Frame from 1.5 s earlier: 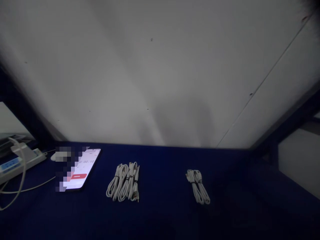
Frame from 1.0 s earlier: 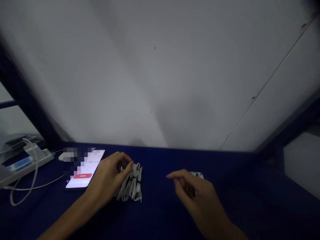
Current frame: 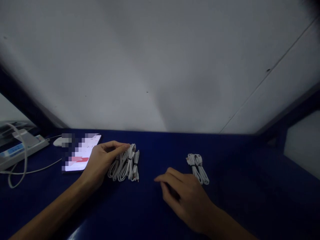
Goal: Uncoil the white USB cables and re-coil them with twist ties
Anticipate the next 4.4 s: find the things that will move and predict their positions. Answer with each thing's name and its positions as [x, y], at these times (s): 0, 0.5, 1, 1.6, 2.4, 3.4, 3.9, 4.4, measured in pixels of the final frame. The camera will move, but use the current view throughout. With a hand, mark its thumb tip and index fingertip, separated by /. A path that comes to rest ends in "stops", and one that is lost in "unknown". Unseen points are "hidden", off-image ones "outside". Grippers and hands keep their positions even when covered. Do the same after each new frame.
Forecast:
coiled white USB cable: [130, 161] [152, 202] [163, 184] [165, 183] [158, 183] [155, 188] [159, 180] [161, 180]
black twist tie: [130, 159] [151, 204] [162, 184] [166, 181] [158, 181] [154, 190] [159, 181] [160, 182]
left hand: [131, 144]/[129, 148] [151, 180]/[147, 189] [141, 168]/[142, 166] [141, 166]/[143, 162] [163, 192]/[162, 194] [163, 205]/[151, 196] [165, 202]/[156, 188] [163, 197]/[163, 197]
right hand: [164, 183]/[153, 182] [147, 208]/[144, 183] [159, 174]/[161, 183] [165, 173]/[164, 177] [162, 175]/[161, 168] [155, 191]/[159, 195] [158, 176]/[159, 187] [157, 180]/[163, 187]

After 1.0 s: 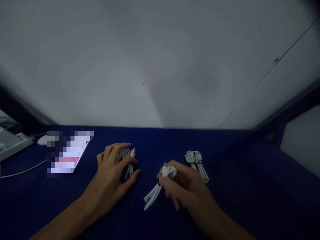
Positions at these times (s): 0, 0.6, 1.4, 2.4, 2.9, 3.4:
coiled white USB cable: [160, 185] [163, 182] [155, 184] [152, 188] [156, 180] [158, 180]
black twist tie: [159, 185] [163, 180] [155, 182] [151, 191] [156, 181] [157, 182]
left hand: [136, 168]/[137, 165] [136, 167]/[139, 162] [161, 196]/[160, 198] [161, 210]/[147, 200] [164, 208]/[153, 191] [161, 201]/[161, 200]
right hand: [156, 176]/[159, 185] [163, 174]/[161, 178] [160, 177]/[158, 168] [152, 195]/[156, 199] [156, 178]/[157, 190] [154, 182]/[161, 189]

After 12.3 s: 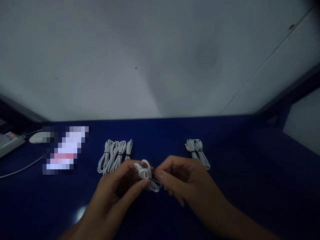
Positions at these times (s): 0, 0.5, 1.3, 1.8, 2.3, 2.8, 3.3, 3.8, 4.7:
coiled white USB cable: [147, 175] [148, 174] [151, 181] [148, 178] [148, 177] [148, 179] stops
left hand: [151, 178]/[153, 176] [153, 174]/[154, 169] [152, 184]/[157, 176] [151, 176]/[155, 172] [152, 176]/[146, 178] [152, 175]/[152, 176] [155, 183]/[152, 183] [152, 185]/[159, 175] [151, 175]/[157, 169]
right hand: [154, 171]/[156, 185] [160, 177]/[154, 172] [159, 175]/[165, 185] [158, 175]/[162, 186] [164, 180]/[162, 189] [163, 179]/[157, 182] [162, 178]/[155, 181] [157, 175]/[156, 181] [164, 178]/[155, 182]

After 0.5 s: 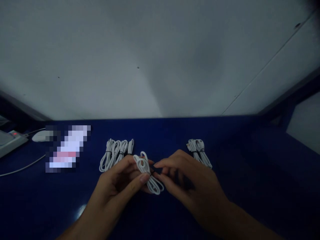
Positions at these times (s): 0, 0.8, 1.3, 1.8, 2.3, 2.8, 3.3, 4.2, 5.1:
coiled white USB cable: [149, 173] [151, 180] [149, 176] [148, 176] [149, 178] stops
black twist tie: [152, 169] [159, 175] [154, 175] [154, 178] [153, 177] [154, 177] [156, 177] [154, 179] [157, 176]
left hand: [153, 173]/[155, 168] [153, 183]/[157, 175] [152, 175]/[156, 171] [153, 175]/[147, 177] [153, 174]/[153, 175] [156, 182]/[152, 182] [153, 184]/[160, 175] [152, 174]/[158, 168] [153, 181]/[160, 173]
right hand: [160, 176]/[154, 171] [160, 174]/[165, 184] [159, 174]/[163, 185] [165, 179]/[163, 188] [164, 178]/[158, 181] [163, 177]/[155, 180] [158, 174]/[156, 180] [164, 177]/[156, 181] [159, 171]/[160, 177]

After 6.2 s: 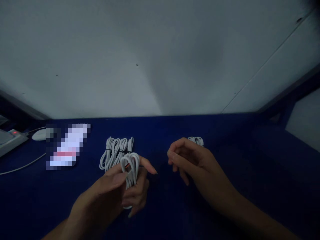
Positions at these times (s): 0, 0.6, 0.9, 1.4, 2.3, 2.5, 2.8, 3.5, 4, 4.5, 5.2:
coiled white USB cable: [130, 178] [123, 172] [124, 175] [121, 179] [121, 176] [121, 177] [124, 177] [123, 176] [121, 175] [123, 174] [123, 173]
black twist tie: [153, 179] [156, 176] [153, 176] [154, 172] [152, 170] [153, 171] [153, 171] [153, 169] [155, 170] stops
left hand: [128, 169]/[153, 173] [148, 169]/[146, 185] [154, 170]/[145, 190] [150, 174]/[148, 186] [151, 171]/[149, 180] [151, 171]/[149, 179] [149, 174]/[148, 183] [150, 169]/[150, 179] [151, 170]/[147, 185] stops
right hand: [167, 153]/[168, 159] [160, 171]/[160, 176] [159, 176]/[157, 179] [157, 172]/[159, 181] [160, 171]/[157, 169] [161, 170]/[157, 173] [162, 168]/[155, 173] [162, 170]/[158, 171] [163, 168]/[159, 170] [166, 167]/[157, 172] [163, 171]/[160, 174]

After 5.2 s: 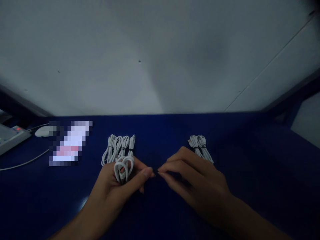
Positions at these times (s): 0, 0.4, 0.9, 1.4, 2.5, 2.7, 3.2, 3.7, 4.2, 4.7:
coiled white USB cable: [124, 171] [123, 172] [118, 167] [117, 177] [127, 174] [127, 174] [129, 175] [127, 172] [123, 170] [124, 170]
left hand: [153, 168]/[149, 182] [152, 169]/[150, 181] [151, 166]/[146, 172] [152, 174]/[149, 176] [153, 172]/[151, 178] [152, 172]/[149, 179] [151, 170]/[146, 184] [150, 168]/[144, 184] stops
right hand: [164, 170]/[161, 174] [165, 168]/[161, 172] [165, 167]/[164, 168] [156, 184]/[154, 185] [157, 178]/[156, 182] [158, 176]/[156, 179] [156, 177]/[153, 181] [156, 178]/[152, 183] [159, 176]/[156, 180] [159, 178]/[158, 184]

